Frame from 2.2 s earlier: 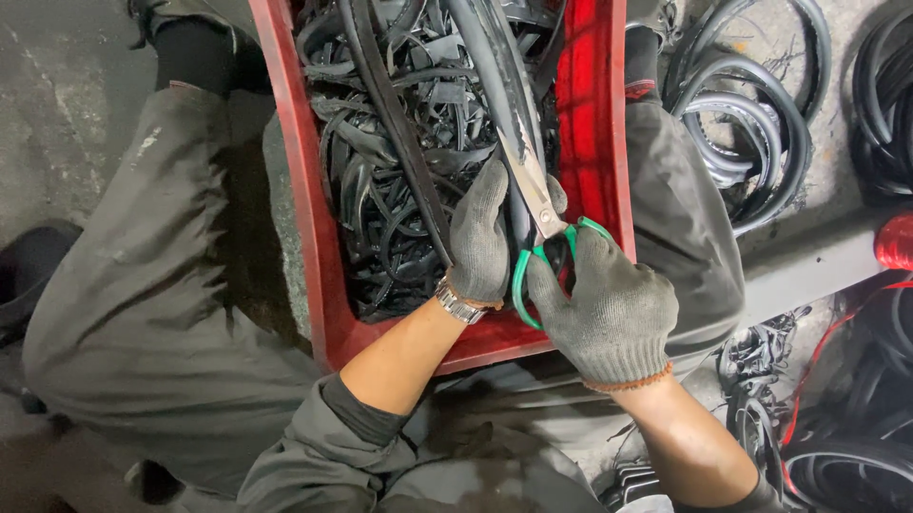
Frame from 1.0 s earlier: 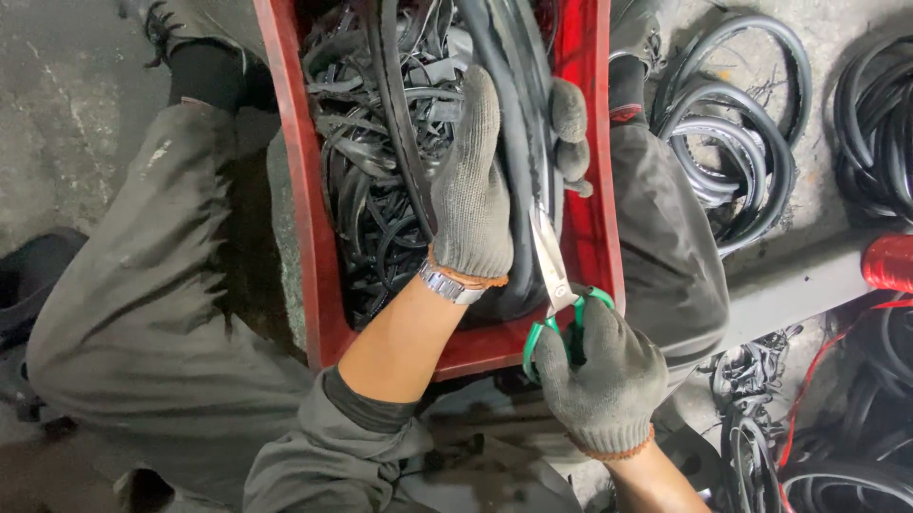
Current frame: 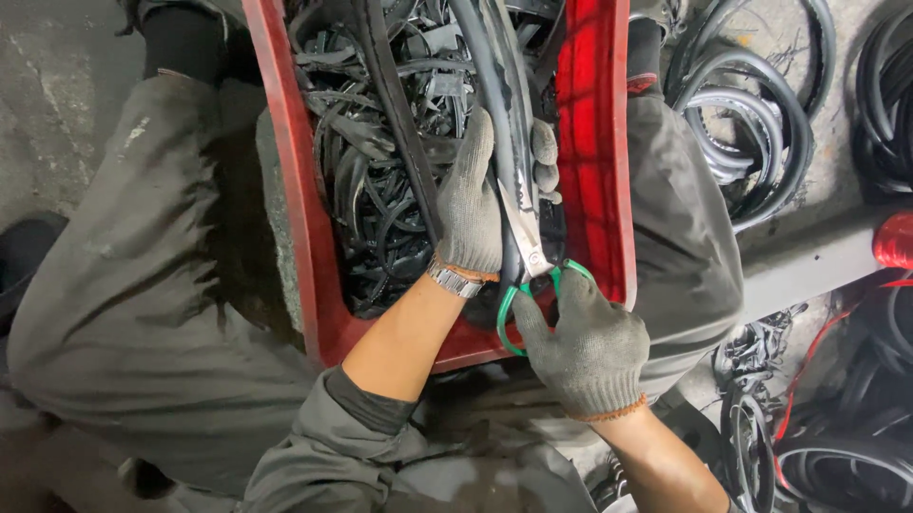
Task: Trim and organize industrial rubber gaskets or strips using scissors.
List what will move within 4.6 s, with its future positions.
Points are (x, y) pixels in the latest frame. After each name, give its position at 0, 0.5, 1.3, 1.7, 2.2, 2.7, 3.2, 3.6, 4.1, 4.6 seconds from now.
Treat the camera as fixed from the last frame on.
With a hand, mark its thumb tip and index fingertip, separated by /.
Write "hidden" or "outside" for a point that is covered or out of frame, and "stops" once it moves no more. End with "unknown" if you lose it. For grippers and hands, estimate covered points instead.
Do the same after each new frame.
green-handled scissors: (535, 262) (538, 256) (600, 242) (571, 304) (550, 290) (547, 255) (536, 234) (537, 233) (571, 235) (638, 234)
black rubber gasket ring: (511, 128) (497, 129) (516, 135) (509, 137) (520, 134) (521, 130) (514, 124) (514, 123) (520, 141) (544, 153)
left hand: (475, 115)/(526, 121) (466, 114)/(523, 126) (482, 126)/(535, 130) (472, 127)/(528, 131) (486, 136)/(538, 132) (487, 136)/(537, 133) (481, 139)/(531, 128) (481, 136)/(528, 127) (486, 137)/(529, 106) (509, 194)/(560, 152)
right hand: (513, 297)/(560, 295) (524, 290)/(559, 292) (587, 271)/(590, 264) (575, 328)/(573, 314) (543, 327)/(561, 302) (525, 286)/(568, 283) (515, 272)/(561, 262) (514, 272)/(562, 258) (567, 264)/(573, 256) (636, 250)/(610, 246)

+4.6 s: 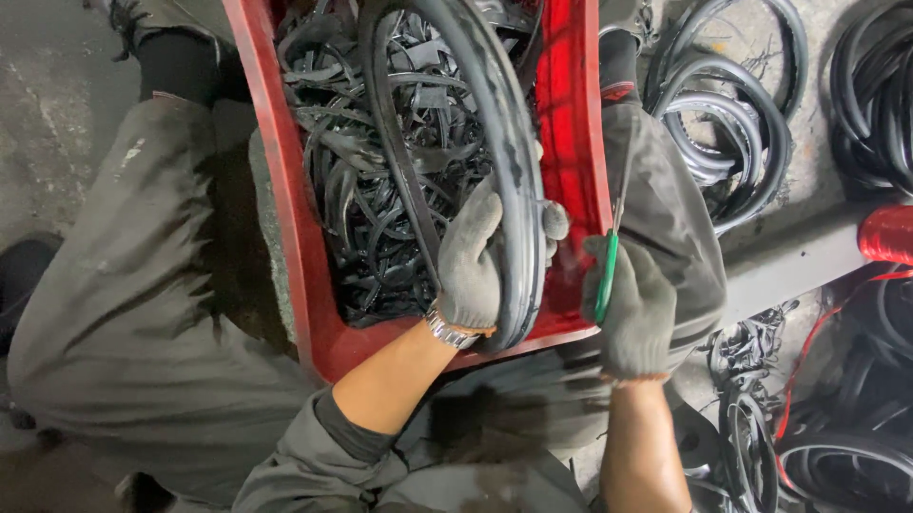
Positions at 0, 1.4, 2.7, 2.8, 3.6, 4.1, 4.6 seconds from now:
green-handled scissors: (615, 232) (547, 323) (526, 261) (528, 260) (514, 249) (509, 248) (523, 260)
black rubber gasket ring: (516, 157) (491, 156) (473, 152) (475, 149) (474, 138) (466, 140) (474, 145)
left hand: (484, 196)/(533, 156) (443, 79)/(508, 104) (436, 94)/(502, 109) (438, 95)/(503, 111) (441, 120)/(493, 132) (433, 127)/(481, 129) (443, 135)/(495, 147)
right hand: (613, 248)/(590, 245) (539, 352)/(560, 317) (514, 295)/(545, 291) (517, 296)/(545, 287) (496, 286)/(540, 276) (497, 286)/(535, 282) (512, 293)/(541, 272)

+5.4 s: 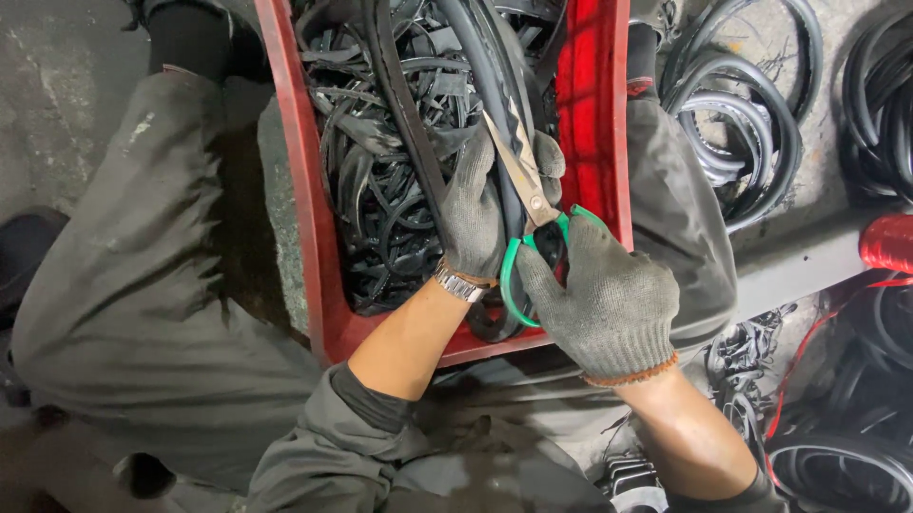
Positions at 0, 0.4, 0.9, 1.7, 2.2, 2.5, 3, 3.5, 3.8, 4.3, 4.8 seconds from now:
green-handled scissors: (538, 209) (554, 205) (569, 207) (539, 148) (542, 157) (544, 148) (563, 135) (581, 208) (604, 278) (551, 244) (545, 315)
black rubber gasket ring: (506, 121) (508, 145) (515, 145) (509, 147) (510, 148) (514, 151) (517, 144) (539, 143) (541, 164) (519, 95) (507, 107)
left hand: (479, 138)/(524, 126) (483, 135)/(521, 125) (483, 134)/(539, 123) (480, 144)/(510, 125) (483, 142)/(514, 124) (485, 138)/(519, 118) (479, 133)/(525, 134) (490, 135)/(532, 133) (459, 24)/outside (440, 19)/outside (467, 112)/(537, 127)
right hand: (518, 252)/(567, 240) (542, 249)/(579, 241) (555, 245)/(586, 239) (524, 198)/(574, 181) (525, 205)/(583, 197) (529, 198)/(582, 188) (568, 182)/(599, 192) (548, 257)/(557, 240) (550, 315)/(562, 286) (531, 281)/(541, 254) (534, 344)/(568, 307)

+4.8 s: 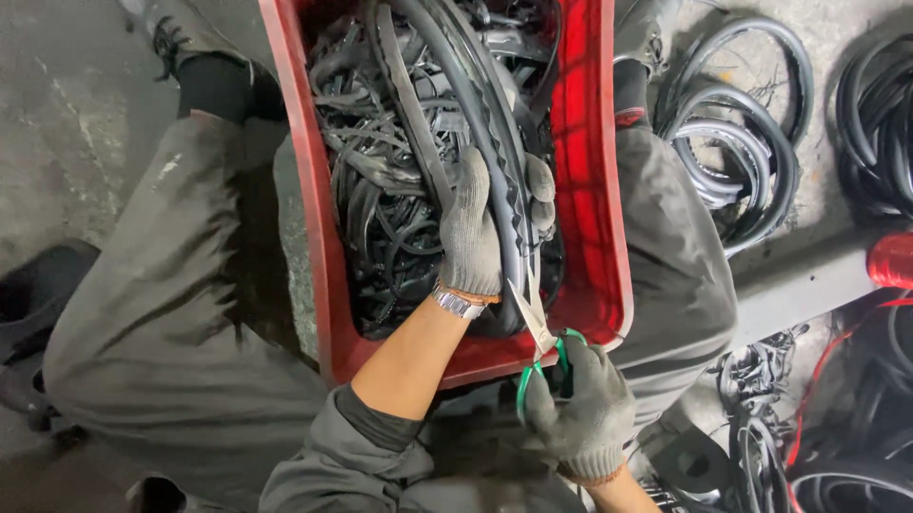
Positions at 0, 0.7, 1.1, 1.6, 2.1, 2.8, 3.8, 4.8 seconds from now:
green-handled scissors: (544, 341) (540, 298) (539, 293) (548, 288) (551, 280) (555, 260) (566, 235) (582, 233)
black rubber gasket ring: (499, 150) (520, 169) (512, 170) (508, 172) (527, 170) (518, 167) (536, 156) (543, 172)
left hand: (463, 155)/(528, 166) (489, 168)/(534, 142) (482, 168)/(526, 161) (478, 165)/(524, 160) (496, 179)/(544, 149) (495, 179)/(537, 168) (517, 198)/(551, 191) (522, 204)/(553, 176)
right hand: (534, 369)/(566, 332) (519, 330)/(563, 310) (523, 324)/(560, 307) (539, 321)/(563, 315) (532, 314)/(571, 290) (542, 297)/(572, 287) (547, 275)/(584, 263) (571, 265)/(600, 253)

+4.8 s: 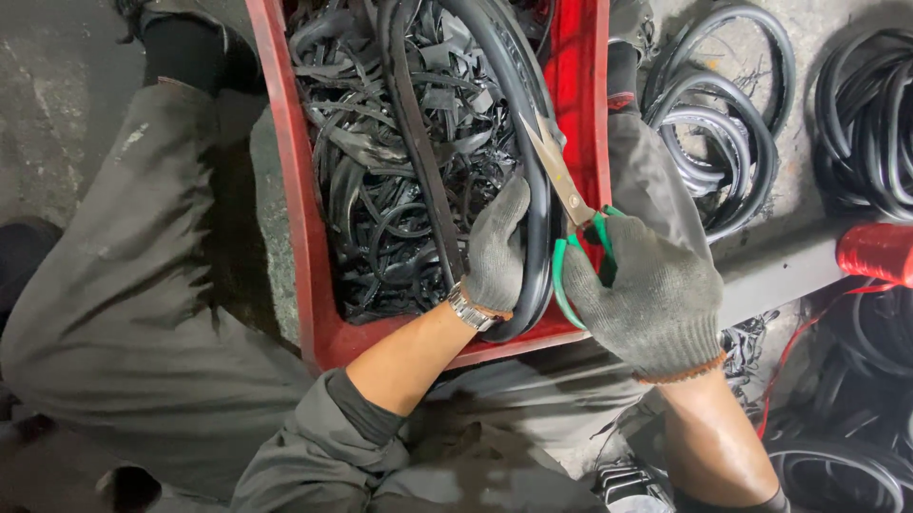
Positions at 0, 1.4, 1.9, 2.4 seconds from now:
green-handled scissors: (578, 212) (656, 166) (639, 296) (586, 298)
black rubber gasket ring: (538, 150) (547, 152) (563, 190) (523, 122)
left hand: (516, 183)/(548, 155) (527, 194)/(577, 170) (471, 60)/(561, 25) (481, 85)/(540, 43)
right hand: (567, 246)/(595, 234) (642, 204)/(644, 202) (587, 330)/(604, 298) (562, 328)/(579, 300)

